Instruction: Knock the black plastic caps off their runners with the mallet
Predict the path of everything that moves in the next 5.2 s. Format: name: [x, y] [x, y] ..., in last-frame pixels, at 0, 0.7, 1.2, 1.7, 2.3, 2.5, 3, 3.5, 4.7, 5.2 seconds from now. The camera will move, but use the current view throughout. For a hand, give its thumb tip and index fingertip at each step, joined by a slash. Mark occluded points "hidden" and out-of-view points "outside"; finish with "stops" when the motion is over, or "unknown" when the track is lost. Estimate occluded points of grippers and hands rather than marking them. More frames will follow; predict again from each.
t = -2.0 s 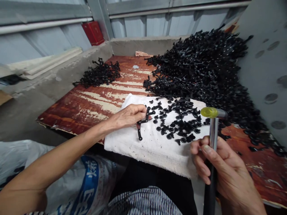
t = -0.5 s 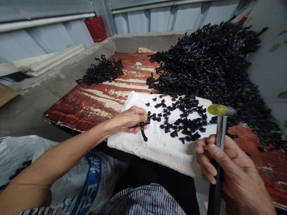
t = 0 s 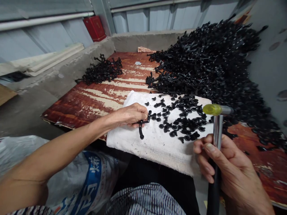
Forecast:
yellow-tipped mallet with black grip: [217, 147] [170, 120] [171, 117] [169, 118] [175, 129] [171, 134] [186, 135] [203, 144] [183, 123] [173, 123]
black plastic cross-linked runner: [142, 124] [141, 124] [141, 123] [140, 123] [141, 126] [146, 130] [146, 114] stops
left hand: [145, 120]/[144, 121] [143, 120]/[142, 122] [143, 120]/[142, 122] [143, 119]/[141, 122] [147, 119]/[141, 112] [155, 124]/[148, 120] [152, 117]/[149, 116] [151, 115]/[149, 115] [155, 115]/[148, 113] [155, 116]/[148, 114]
right hand: [204, 143]/[206, 143] [181, 139]/[168, 114] [182, 137]/[167, 110] [180, 134]/[166, 113] [160, 121]/[167, 124] [158, 125]/[165, 129] [175, 128]/[176, 131] [192, 136]/[193, 140] [194, 140]/[181, 113] [190, 139]/[175, 114]

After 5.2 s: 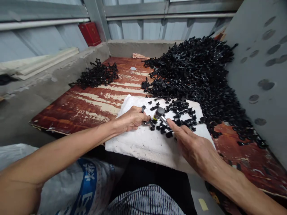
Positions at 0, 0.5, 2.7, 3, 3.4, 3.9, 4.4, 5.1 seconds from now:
yellow-tipped mallet with black grip: [170, 125] hidden hidden [170, 119] [175, 136] [186, 140] [196, 151] [193, 149]
black plastic cross-linked runner: [145, 118] [146, 123] [147, 126] [147, 127] [151, 139] [157, 134] [153, 138] [155, 139]
left hand: [152, 119]/[146, 118] [150, 115]/[147, 118] [152, 120]/[146, 124] [152, 119]/[145, 124] [158, 129]/[150, 133] [148, 122]/[144, 132] [154, 133]/[146, 139] [159, 133]/[147, 140]

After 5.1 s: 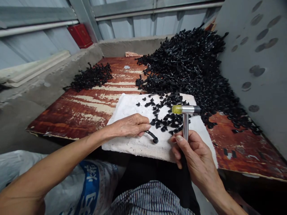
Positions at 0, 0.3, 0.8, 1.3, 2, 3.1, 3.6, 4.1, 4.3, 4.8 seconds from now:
yellow-tipped mallet with black grip: [186, 140] [185, 140] [186, 129] [178, 125] [211, 136] [209, 136] [217, 137] [229, 141] [224, 140] [226, 146]
black plastic cross-linked runner: hidden hidden hidden hidden hidden hidden hidden [193, 100] [201, 112] [201, 120]
left hand: [152, 128]/[142, 135] [152, 127]/[141, 135] [151, 128]/[141, 133] [151, 128]/[140, 133] [122, 71]/[121, 66] [188, 138]/[189, 113] [198, 114]/[197, 112] [186, 98]/[185, 103] [196, 111]/[187, 118] [202, 118]/[187, 128]
right hand: [176, 134]/[177, 137] [176, 134]/[176, 138] [185, 139]/[178, 113] [179, 140]/[167, 119] [207, 119]/[209, 115] [211, 120]/[214, 114] [222, 119]/[221, 118] [227, 121]/[227, 125] [228, 122]/[222, 124] [214, 132]/[219, 133]

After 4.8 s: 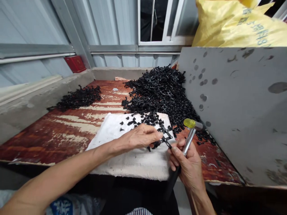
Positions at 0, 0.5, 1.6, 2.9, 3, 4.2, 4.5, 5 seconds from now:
yellow-tipped mallet with black grip: [182, 156] [178, 155] [175, 152] [175, 153] [175, 153] [176, 151] stops
black plastic cross-linked runner: [165, 137] [132, 129] [110, 134] [119, 143] [120, 141] [123, 157] [123, 151] [127, 154]
left hand: [164, 135]/[157, 144] [140, 126]/[137, 131] [117, 127]/[113, 134] [126, 136]/[118, 144] [126, 135]/[118, 143] [128, 150]/[124, 158] [128, 144]/[126, 152] [132, 148]/[130, 154]
right hand: [172, 146]/[179, 146] [173, 143]/[175, 146] [167, 144]/[172, 144] stops

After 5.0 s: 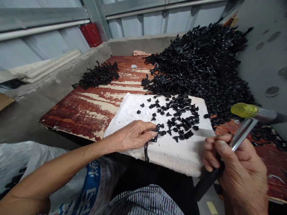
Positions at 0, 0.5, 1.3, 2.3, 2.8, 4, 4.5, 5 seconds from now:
yellow-tipped mallet with black grip: [230, 150] [230, 150] [230, 150] [229, 150] [229, 150] [225, 147] [179, 119] [167, 115]
black plastic cross-linked runner: [150, 140] [145, 126] [153, 129] [144, 120] stops
left hand: [157, 135]/[153, 141] [153, 120]/[150, 128] [161, 122]/[152, 128] [149, 113]/[144, 119] [149, 113]/[145, 119] [149, 114]/[144, 119] [148, 115]/[143, 118] [147, 116]/[143, 119]
right hand: [213, 140]/[220, 140] [214, 140]/[220, 141] [213, 140]/[220, 141] [213, 139]/[219, 141] [213, 139]/[218, 140] [218, 137]/[213, 135] [181, 129]/[171, 107] [177, 123]/[163, 107]

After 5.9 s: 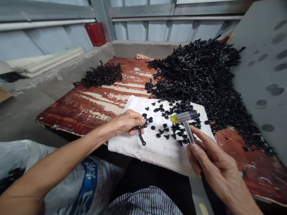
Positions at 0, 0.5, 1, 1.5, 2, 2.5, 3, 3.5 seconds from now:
yellow-tipped mallet with black grip: [194, 146] [195, 147] [194, 146] [193, 146] [194, 146] [179, 134] [168, 132] [170, 130]
black plastic cross-linked runner: [140, 128] [137, 135] [139, 134] stops
left hand: [146, 122]/[142, 128] [149, 132]/[138, 137] [152, 134]/[141, 135] stops
right hand: [193, 144]/[188, 126] [192, 142]/[188, 127] [193, 143]/[187, 128] [192, 143]/[186, 127] [192, 143]/[187, 128] [181, 143]/[173, 121] [180, 143]/[168, 123] [180, 142]/[168, 122]

